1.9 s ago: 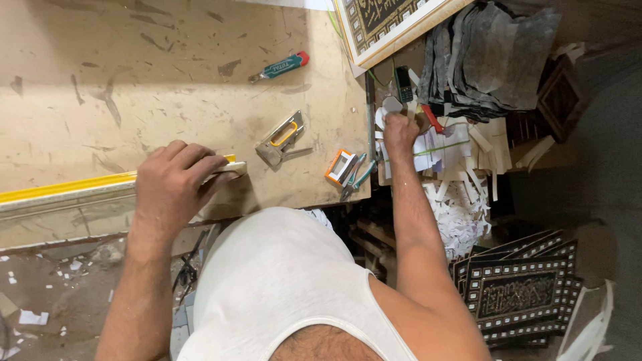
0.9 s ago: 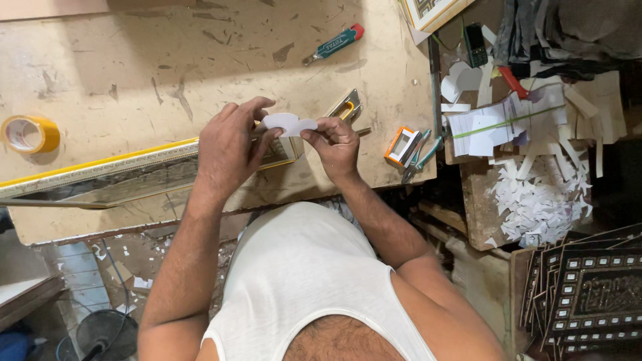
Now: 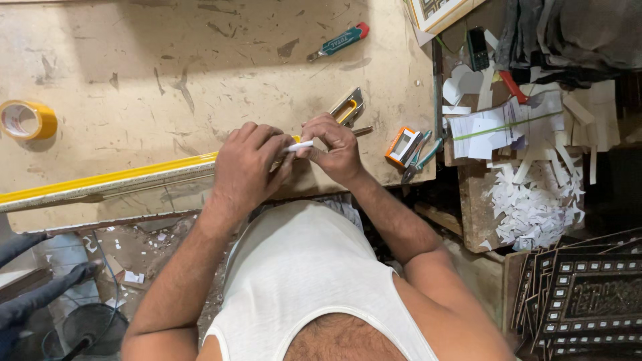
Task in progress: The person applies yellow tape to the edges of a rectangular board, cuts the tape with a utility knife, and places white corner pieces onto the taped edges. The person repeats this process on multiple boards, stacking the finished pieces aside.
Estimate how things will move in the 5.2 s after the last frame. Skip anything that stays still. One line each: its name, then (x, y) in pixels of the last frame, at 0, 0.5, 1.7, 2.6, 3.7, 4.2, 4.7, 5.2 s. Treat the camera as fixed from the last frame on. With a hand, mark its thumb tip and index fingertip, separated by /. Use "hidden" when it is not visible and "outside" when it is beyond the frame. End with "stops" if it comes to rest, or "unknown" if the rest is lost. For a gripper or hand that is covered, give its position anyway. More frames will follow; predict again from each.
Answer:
framed board with yellow tape and white corners: (140, 183) (159, 206) (176, 183) (177, 183) (210, 258) (214, 232) (218, 203) (195, 204)
white paper corner piece: (299, 146) (297, 183) (301, 152) (298, 147) (286, 155) (295, 143) (305, 130) hidden
white paper corner piece: hidden hidden hidden hidden hidden hidden (458, 76) (376, 48)
metal staple gun with yellow handle: (346, 110) (346, 110) (330, 141) (309, 160) (354, 133) stops
left hand: (292, 160)/(289, 141) (174, 218)/(173, 210) (300, 165)/(295, 151) (301, 163)/(294, 141) (248, 319)/(224, 320) unknown
right hand: (297, 152)/(305, 142) (304, 191)/(308, 177) (341, 161)/(344, 141) (306, 167)/(327, 166) (305, 142)/(294, 120) (438, 99)/(452, 81) (466, 83)/(462, 85) (422, 68)/(421, 53)

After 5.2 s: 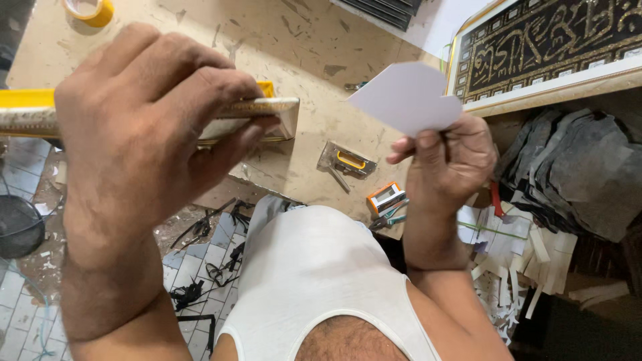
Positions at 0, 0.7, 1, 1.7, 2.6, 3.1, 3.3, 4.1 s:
framed board with yellow tape and white corners: (216, 118) (64, 112) (65, 129) (183, 206) (205, 129) stops
white paper corner piece: (406, 97) (284, 84) (287, 122) (307, 269) (316, 169) (317, 165) (317, 165) (318, 175)
metal staple gun with yellow handle: (347, 161) (347, 161) (347, 161) (347, 161) (352, 158) (331, 177) (327, 178) (348, 148)
left hand: (273, 123)/(242, 90) (262, 114)/(258, 85) (256, 146)/(245, 116) (194, 291)/(210, 239) (308, 182)/(304, 168) (308, 180)/(303, 168) (307, 180)/(303, 169) (213, 173)/(210, 166)
right hand: (432, 129)/(437, 119) (313, 111)/(333, 96) (293, 132)/(308, 123) (291, 278)/(302, 252) (325, 182)/(323, 163) (325, 184)/(336, 180) (318, 185)/(333, 182) (308, 149)/(322, 141)

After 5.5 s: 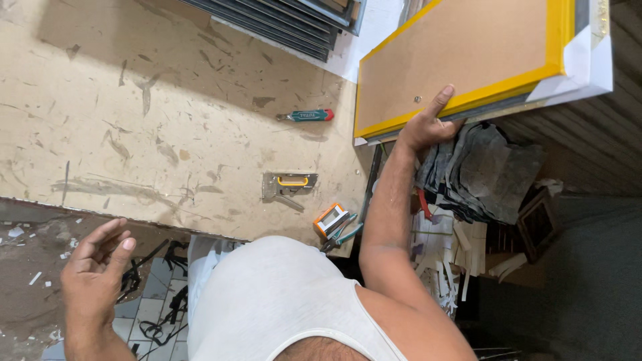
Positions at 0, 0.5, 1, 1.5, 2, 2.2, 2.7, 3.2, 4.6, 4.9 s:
framed board with yellow tape and white corners: (471, 62) (454, 55) (412, 73) stops
grey-edged framed board: (336, 6) (336, 6) (336, 6) outside outside outside (83, 46) (83, 166) (104, 188) (104, 188)
white paper corner piece: (587, 66) (542, 102) hidden hidden hidden hidden hidden hidden hidden hidden
yellow tape roll: hidden outside outside outside outside outside outside (86, 310) (187, 272) (193, 274)
left hand: (132, 243)/(118, 222) (121, 195)/(113, 178) (41, 113)/(17, 93) outside outside outside outside (95, 307)/(68, 309) (199, 260)/(191, 255) (204, 269)/(196, 256)
right hand: (450, 90)/(456, 90) (426, 117)/(467, 137) (419, 119)/(457, 135) outside/(378, 0) outside outside (172, 121)/(165, 101) (185, 205)/(184, 192) (225, 171)/(227, 168) (225, 164)/(231, 162)

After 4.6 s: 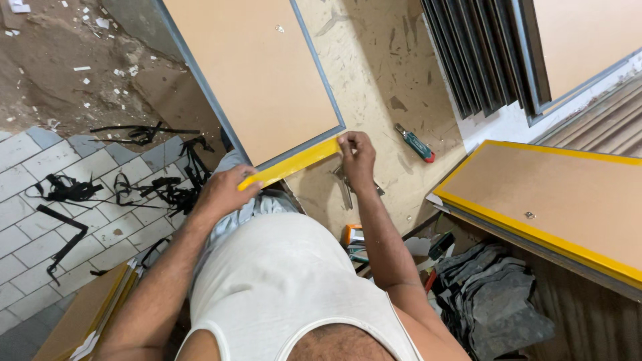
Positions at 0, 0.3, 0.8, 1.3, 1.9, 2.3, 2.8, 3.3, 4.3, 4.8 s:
yellow tape roll: (239, 185) (233, 188) (237, 181) (238, 177) (239, 176) (237, 178) (242, 175) (243, 171) (226, 173) (222, 142)
teal and red utility knife: (416, 144) (416, 144) (416, 144) (416, 144) (416, 144) (416, 144) (406, 147) (271, 168) (338, 137) (376, 139)
left hand: (259, 186)/(253, 175) (246, 192)/(249, 177) (254, 172)/(250, 171) (252, 169)/(248, 170) (255, 168)/(250, 168) (253, 166)/(250, 165) (259, 163)/(254, 165) (256, 163)/(251, 163) (235, 159)/(235, 156) (256, 154)/(235, 136)
right hand: (338, 139)/(341, 138) (336, 132)/(341, 134) (339, 124)/(342, 124) (338, 123)/(340, 123) (306, 142)/(313, 117) (319, 148)/(341, 112) (400, 148)/(409, 137) (268, 176)/(276, 162) (332, 142)/(343, 143) (296, 149)/(286, 133)

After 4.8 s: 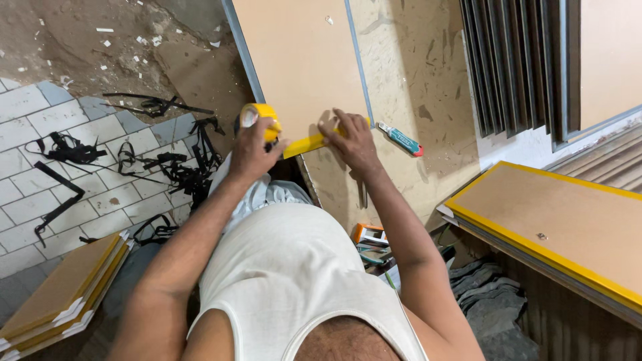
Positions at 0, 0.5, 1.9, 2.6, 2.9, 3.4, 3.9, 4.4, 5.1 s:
grey-edged framed board: (299, 55) (299, 55) (302, 47) (313, 53) stops
yellow tape roll: (260, 121) (282, 122) (318, 139) (292, 88) outside outside outside outside outside
teal and red utility knife: (402, 140) (402, 140) (425, 151) (422, 157) stops
left hand: (287, 139)/(270, 118) (298, 148)/(300, 133) (325, 159)/(329, 141) (284, 105)/(315, 91) outside outside outside outside outside
right hand: (326, 140)/(320, 123) (354, 128)/(347, 115) (398, 160)/(420, 153) (296, 110)/(299, 111) (311, 192)/(312, 193) (312, 182)/(312, 184) (313, 179)/(314, 182) (314, 178)/(315, 180) (277, 81)/(300, 83)

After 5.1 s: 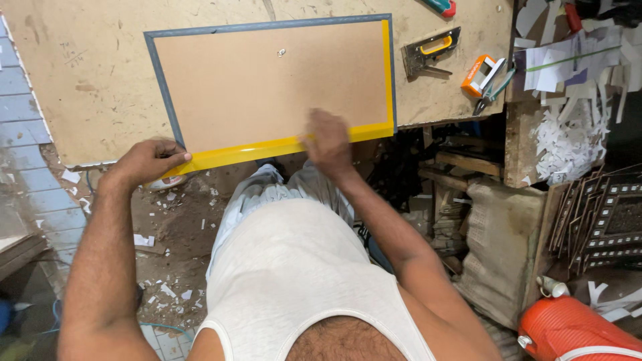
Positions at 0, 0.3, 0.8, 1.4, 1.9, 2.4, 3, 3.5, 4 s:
yellow tape roll: (167, 172) (166, 173) (166, 173) (180, 169) (178, 171) (181, 169) (176, 173) (134, 181) (165, 135)
teal and red utility knife: (440, 6) (440, 6) (440, 6) outside (275, 89) (204, 176) (226, 183) (248, 74) (248, 74)
left hand: (192, 158)/(187, 157) (192, 156)/(189, 153) (189, 158)/(186, 159) (199, 159)/(190, 160) (197, 158)/(192, 157) (188, 157)/(189, 153) (179, 162)/(184, 160) (142, 175)/(135, 156) (208, 163)/(192, 138)
right hand: (302, 136)/(310, 114) (212, 191)/(184, 155) (387, 139)/(421, 108) outside (272, 107)/(274, 90) (210, 194)/(200, 158) (217, 204)/(217, 167) (196, 152)/(179, 133) (218, 160)/(194, 148)

